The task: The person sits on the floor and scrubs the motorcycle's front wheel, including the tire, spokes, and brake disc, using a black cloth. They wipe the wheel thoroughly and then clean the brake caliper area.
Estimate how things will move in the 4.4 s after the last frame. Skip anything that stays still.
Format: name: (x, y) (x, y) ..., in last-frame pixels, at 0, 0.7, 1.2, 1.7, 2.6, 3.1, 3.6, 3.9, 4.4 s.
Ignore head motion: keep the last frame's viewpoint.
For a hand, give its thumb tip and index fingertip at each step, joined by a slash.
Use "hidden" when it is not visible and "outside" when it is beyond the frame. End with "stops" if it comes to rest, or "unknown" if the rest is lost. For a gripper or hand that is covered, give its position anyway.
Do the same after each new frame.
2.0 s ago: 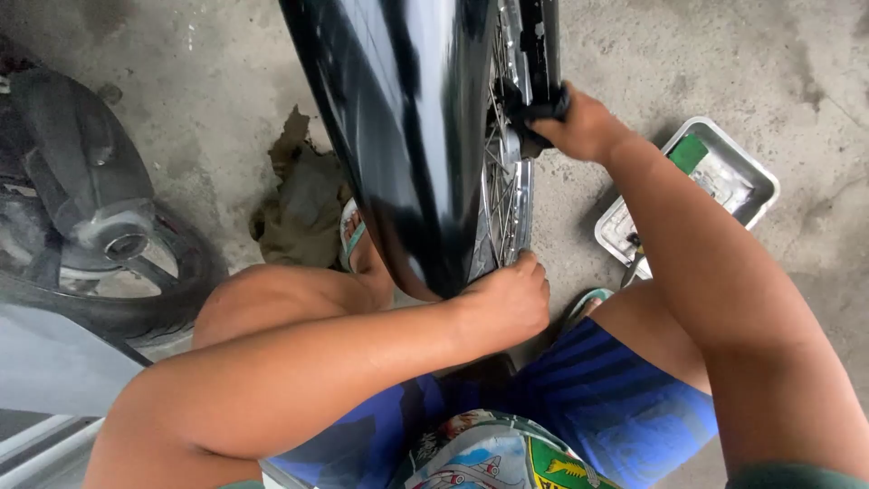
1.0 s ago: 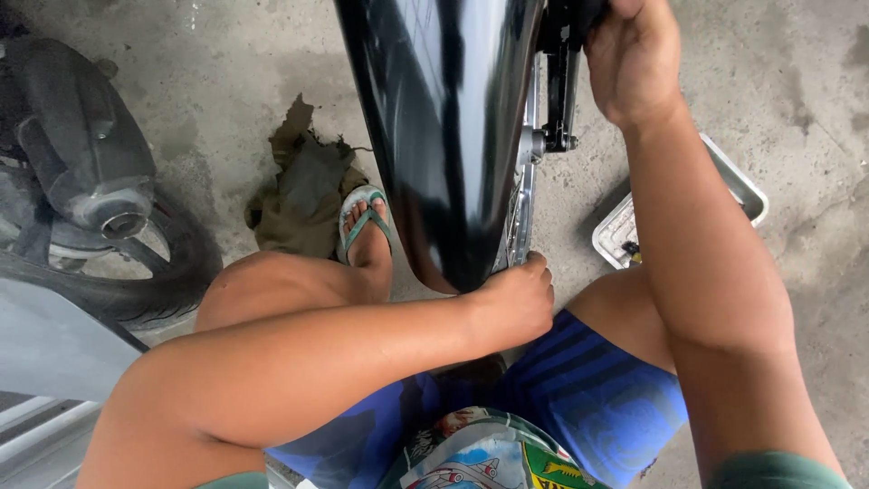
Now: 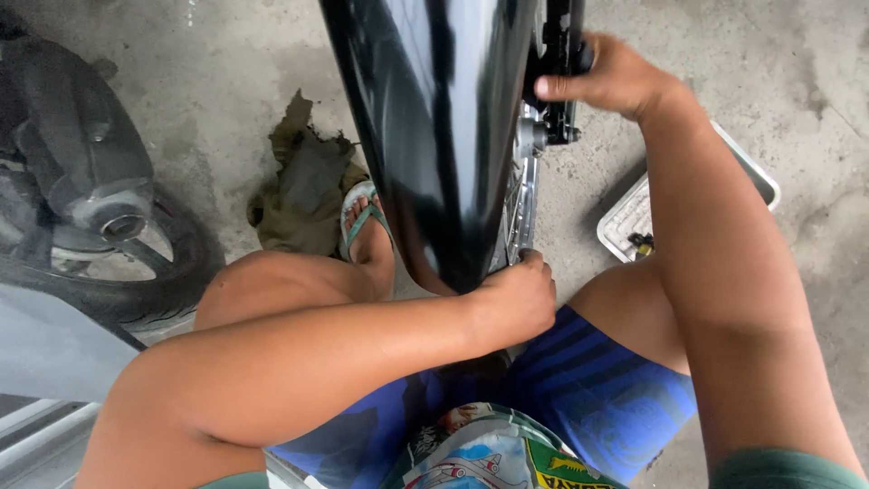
black cloth: (570, 60) (585, 131) (565, 46) (554, 126) (526, 154) (531, 169) (547, 172) (550, 143) (545, 151)
right hand: (540, 98)/(553, 53) (615, 112)/(598, 95) (597, 58)/(593, 30) (531, 151)/(529, 147) (541, 141)/(537, 128) (539, 175)/(540, 174) (567, 152)/(570, 147) (556, 146)/(554, 124) (550, 156)/(550, 155)

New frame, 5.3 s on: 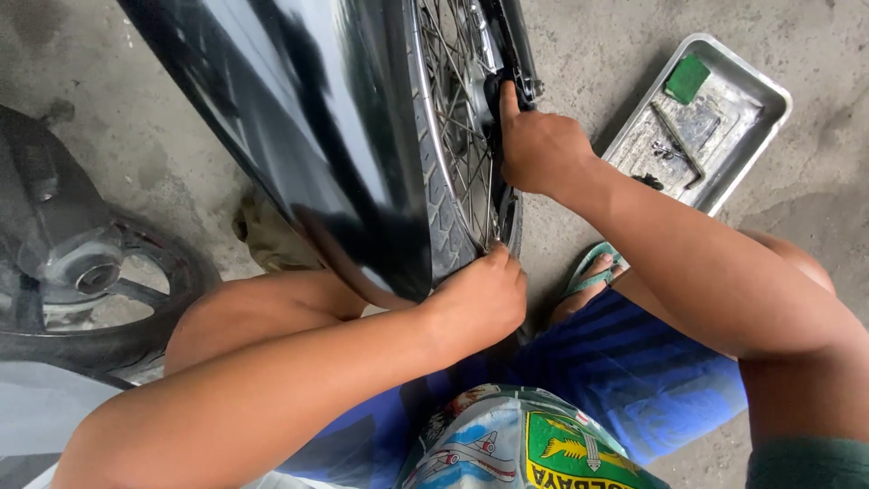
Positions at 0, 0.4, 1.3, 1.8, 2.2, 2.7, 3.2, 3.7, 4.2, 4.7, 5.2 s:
black cloth: (496, 109) (489, 104) (486, 93) (498, 99) (503, 140) (492, 96) (498, 99) (539, 156) (547, 82) (552, 87) (545, 118)
right hand: (520, 150)/(516, 81) (519, 136)/(508, 71) (512, 137)/(499, 71) (521, 161)/(512, 90) (516, 182)/(514, 134) (504, 155)/(503, 71) (511, 183)/(499, 95) (574, 139)/(578, 101) (585, 39)/(539, 67) (611, 54)/(534, 71) (594, 72)/(549, 114)

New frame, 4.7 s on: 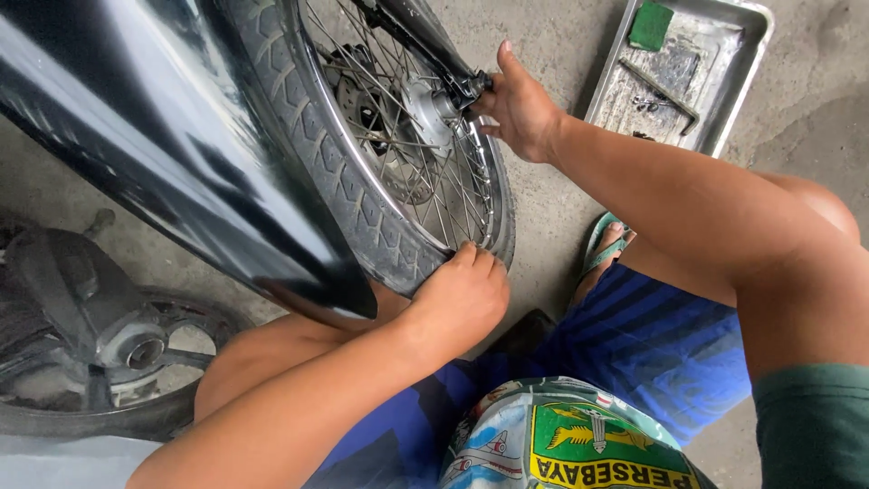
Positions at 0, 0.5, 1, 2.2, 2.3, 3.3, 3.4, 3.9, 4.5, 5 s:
black cloth: (475, 90) (482, 119) (477, 201) (444, 162) (441, 158) (463, 160) (488, 180) (403, 130) (450, 62) (353, 212)
left hand: (490, 291)/(487, 278) (489, 295)/(489, 282) (470, 195)/(458, 170) (474, 175)/(497, 203) (467, 170)/(492, 203) (458, 160)/(479, 157) (474, 167)/(491, 173) (241, 186)/(338, 136) (202, 185)/(346, 89) (219, 179)/(338, 98)
right hand: (512, 45)/(460, 78) (508, 64)/(489, 112) (477, 101)/(440, 146) outside (480, 10)/outside outside outside (484, 57)/(460, 143) (463, 10)/(449, 10) (379, 262)/(328, 212)

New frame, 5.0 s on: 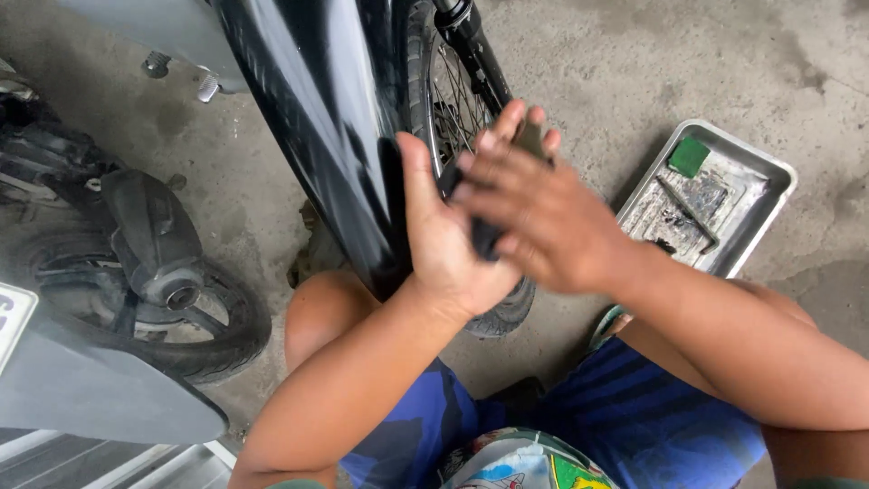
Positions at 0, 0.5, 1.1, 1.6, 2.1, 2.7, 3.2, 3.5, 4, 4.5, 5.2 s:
black cloth: (486, 204) (501, 230) (590, 152) (583, 112) (527, 204) (598, 123) (560, 152) (569, 239) (533, 273) (562, 282) (586, 258)
left hand: (398, 147)/(520, 113) (420, 150)/(561, 128) (417, 179)/(576, 158) (351, 163)/(511, 107) (352, 154)/(515, 94) (551, 268)/(584, 191) (537, 318)/(528, 257) (535, 265)/(515, 211) (535, 227)/(490, 171) (528, 267)/(502, 220) (528, 230)/(508, 195)
right hand: (496, 249)/(462, 199) (516, 265)/(488, 226) (595, 165)/(567, 136) (591, 111)/(593, 98) (541, 217)/(515, 177) (670, 51)/(569, 86) (560, 114)/(550, 140) (554, 224)/(573, 233) (555, 278)/(551, 277) (577, 275)/(571, 270) (593, 265)/(595, 260)

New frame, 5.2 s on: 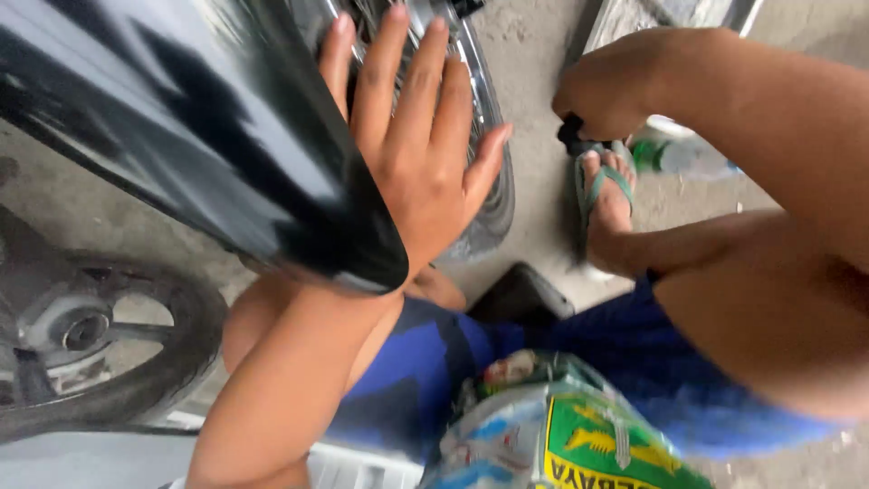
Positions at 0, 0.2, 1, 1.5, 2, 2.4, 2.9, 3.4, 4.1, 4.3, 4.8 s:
black cloth: (576, 134) (552, 115) (488, 120) (490, 138) (516, 115) (506, 116) hidden hidden (519, 84) (514, 77) (501, 118)
left hand: (504, 127)/(460, 72) (508, 130)/(467, 84) (530, 151)/(467, 115) (526, 169)/(464, 128) (537, 185)/(473, 144) (537, 185)/(471, 151) (544, 211)/(476, 163) (533, 226)/(469, 163) (540, 233)/(478, 161) (544, 239)/(477, 162) (544, 236)/(475, 168)
right hand: (587, 143)/(587, 135) (566, 118)/(566, 112) (497, 124)/(497, 123) (506, 138)/(508, 139) (521, 115)/(516, 114) (509, 122)/(497, 116) (499, 118)/(477, 126) (500, 115)/(482, 119) (507, 71)/(512, 74) (517, 89)/(509, 68) (514, 135)/(496, 119)

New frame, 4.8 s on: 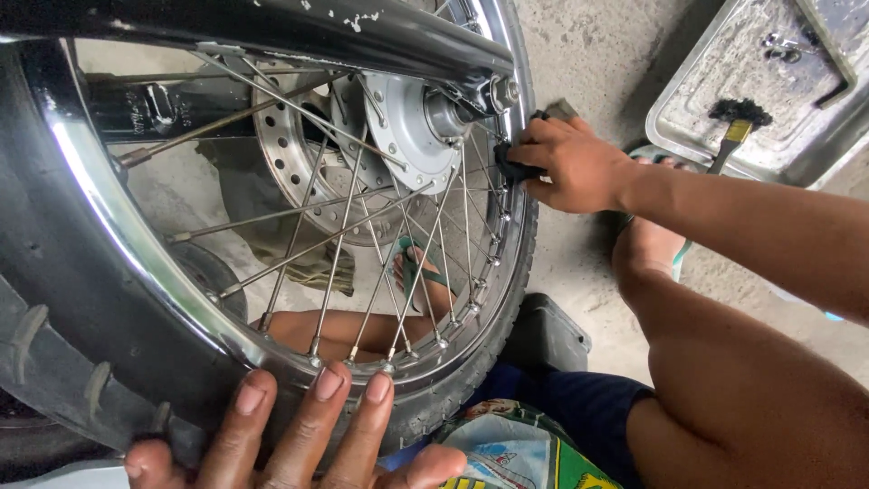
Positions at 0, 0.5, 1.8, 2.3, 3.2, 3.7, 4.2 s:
black cloth: (519, 158) (553, 123) (518, 151) (522, 107) (534, 77) (594, 95) outside
left hand: (462, 465)/(384, 372) (458, 467)/(381, 380) (445, 461)/(369, 369) (445, 462)/(372, 374) (442, 440)/(364, 362) (440, 479)/(370, 393) unknown
right hand: (532, 185)/(513, 157) (544, 130)/(541, 120) (536, 176)/(512, 155) (543, 122)/(527, 107) (543, 122)/(507, 65) (604, 122)/(606, 107) (531, 44)/outside

